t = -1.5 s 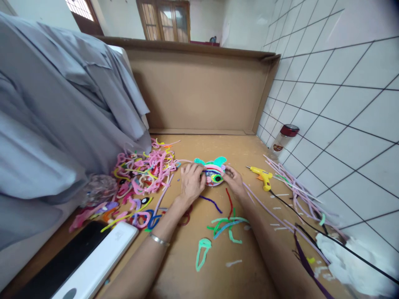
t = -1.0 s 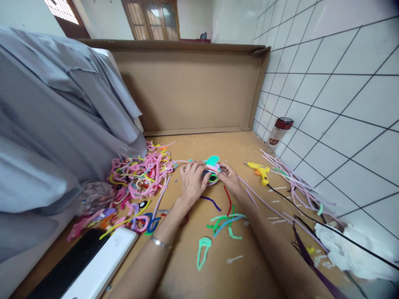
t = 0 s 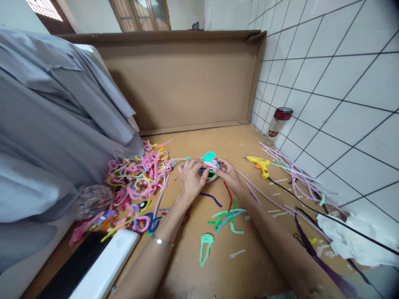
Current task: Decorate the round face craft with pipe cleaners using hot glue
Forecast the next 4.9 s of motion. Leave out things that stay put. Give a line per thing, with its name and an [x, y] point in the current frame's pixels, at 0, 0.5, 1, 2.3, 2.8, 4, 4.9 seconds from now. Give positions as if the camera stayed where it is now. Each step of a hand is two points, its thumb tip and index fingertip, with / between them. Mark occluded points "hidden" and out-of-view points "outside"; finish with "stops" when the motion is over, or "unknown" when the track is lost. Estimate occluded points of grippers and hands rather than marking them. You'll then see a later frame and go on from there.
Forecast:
left hand: [208, 167]/[207, 168] [209, 168]/[208, 168] [208, 168]/[208, 168] [208, 169]/[205, 160] stops

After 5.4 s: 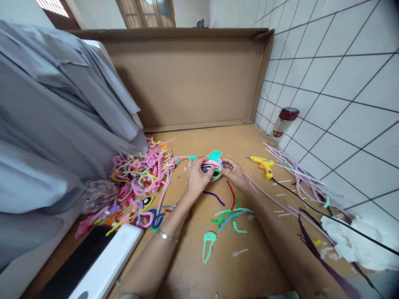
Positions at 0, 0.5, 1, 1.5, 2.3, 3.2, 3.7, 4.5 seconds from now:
yellow hot glue gun: [265, 164] [265, 164] [265, 164] [265, 164] [265, 164] [263, 163] [261, 161] [244, 131]
dark blue pipe cleaner: [206, 168] [206, 168] [206, 168] [206, 168] hidden hidden hidden [196, 157]
left hand: [212, 167]/[209, 161] [210, 167]/[209, 161] [210, 167]/[209, 161] [208, 166]/[207, 160] [211, 167]/[212, 168] [208, 165]/[210, 167] [207, 163]/[208, 167] [200, 152]/[200, 151]
right hand: [217, 169]/[219, 161] [218, 169]/[219, 161] [220, 166]/[219, 161] [220, 166]/[220, 161] [219, 169]/[220, 161] [257, 162]/[267, 162] [259, 163]/[269, 160] [238, 143]/[244, 144]

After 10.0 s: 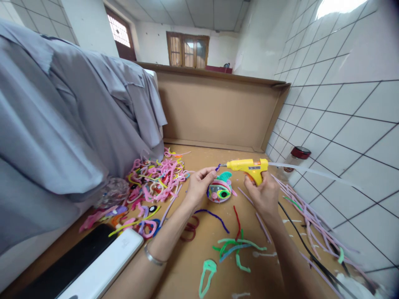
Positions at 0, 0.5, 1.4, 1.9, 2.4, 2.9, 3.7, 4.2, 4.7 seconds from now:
yellow hot glue gun: [250, 168] [250, 168] [248, 168] [251, 168] [252, 167] [248, 168] [261, 173] [265, 183] hidden
right hand: [248, 176]/[251, 176] [248, 176]/[251, 175] [246, 176]/[250, 176] [248, 175]/[251, 175] [248, 175]/[251, 175] [245, 176]/[249, 176] [258, 178]/[264, 180] [262, 188]/[270, 190] unknown

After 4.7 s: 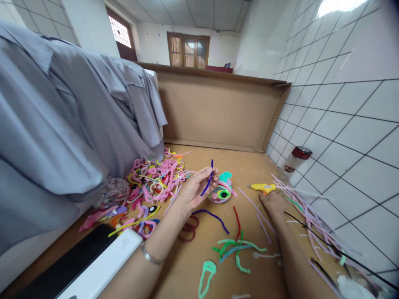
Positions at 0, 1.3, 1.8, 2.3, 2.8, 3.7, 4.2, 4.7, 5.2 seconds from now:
dark blue pipe cleaner: [210, 179] [219, 176] [227, 179] [228, 183] [226, 175] [221, 174] [221, 178] [223, 181] [224, 184]
left hand: [215, 170]/[213, 171] [219, 180]/[214, 166] [225, 184]/[223, 173] [226, 184]/[228, 174] [221, 170]/[220, 179] [217, 171]/[214, 175] [216, 174]/[214, 174] [225, 182]/[225, 184] [223, 183]/[221, 188]

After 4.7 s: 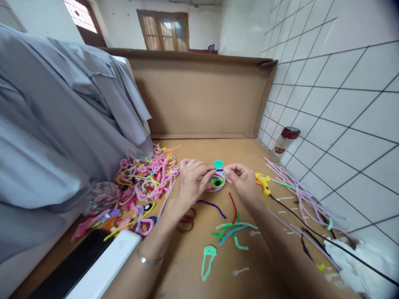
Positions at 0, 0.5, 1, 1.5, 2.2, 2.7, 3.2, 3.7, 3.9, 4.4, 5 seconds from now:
left hand: [216, 171]/[216, 172] [215, 172]/[213, 177] [211, 174]/[210, 179] [212, 176]/[211, 183] [211, 178]/[211, 180] stops
right hand: [224, 169]/[225, 172] [222, 170]/[223, 173] [235, 164]/[237, 169] [221, 176]/[226, 169] [219, 178]/[224, 169] [219, 178]/[224, 169] [218, 177]/[223, 170] [218, 178]/[223, 170] [219, 179]/[223, 170] [220, 179]/[224, 173] [218, 178]/[218, 178]

